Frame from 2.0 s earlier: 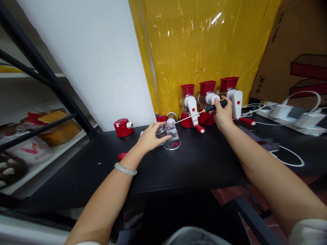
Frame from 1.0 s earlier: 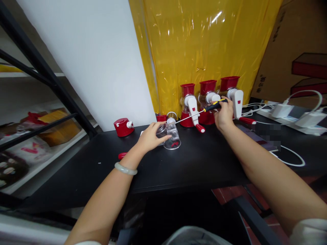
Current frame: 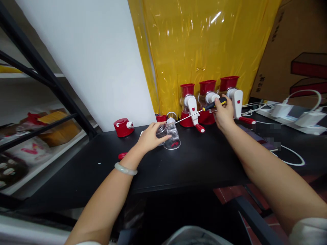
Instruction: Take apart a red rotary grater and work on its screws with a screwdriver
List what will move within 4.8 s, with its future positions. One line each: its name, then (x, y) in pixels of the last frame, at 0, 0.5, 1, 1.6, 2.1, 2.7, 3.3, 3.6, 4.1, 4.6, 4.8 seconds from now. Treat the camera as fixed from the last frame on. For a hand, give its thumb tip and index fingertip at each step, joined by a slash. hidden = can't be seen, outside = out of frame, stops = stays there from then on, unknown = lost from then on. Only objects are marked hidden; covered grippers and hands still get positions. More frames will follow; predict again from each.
left hand: (170, 137)/(166, 123) (170, 137)/(166, 123) (170, 137)/(166, 123) (170, 137)/(166, 123) (170, 137)/(166, 124) (174, 134)/(167, 117) outside/(313, 186) unknown
right hand: (217, 98)/(222, 95) (219, 98)/(221, 95) (223, 98)/(222, 98) (222, 100)/(224, 98) (225, 97)/(225, 101) (222, 101)/(224, 99) (223, 103)/(225, 101) stops

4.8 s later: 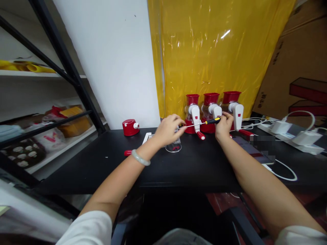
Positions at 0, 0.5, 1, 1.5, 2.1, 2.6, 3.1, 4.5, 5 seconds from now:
left hand: (187, 129)/(186, 126) (173, 133)/(170, 127) stops
right hand: (223, 116)/(224, 114) (222, 113)/(223, 112) (222, 112)/(223, 113) (224, 112)/(226, 114) (218, 113)/(222, 113) (217, 112)/(220, 112) (217, 112)/(222, 114) (222, 110)/(224, 112) (222, 111)/(224, 112)

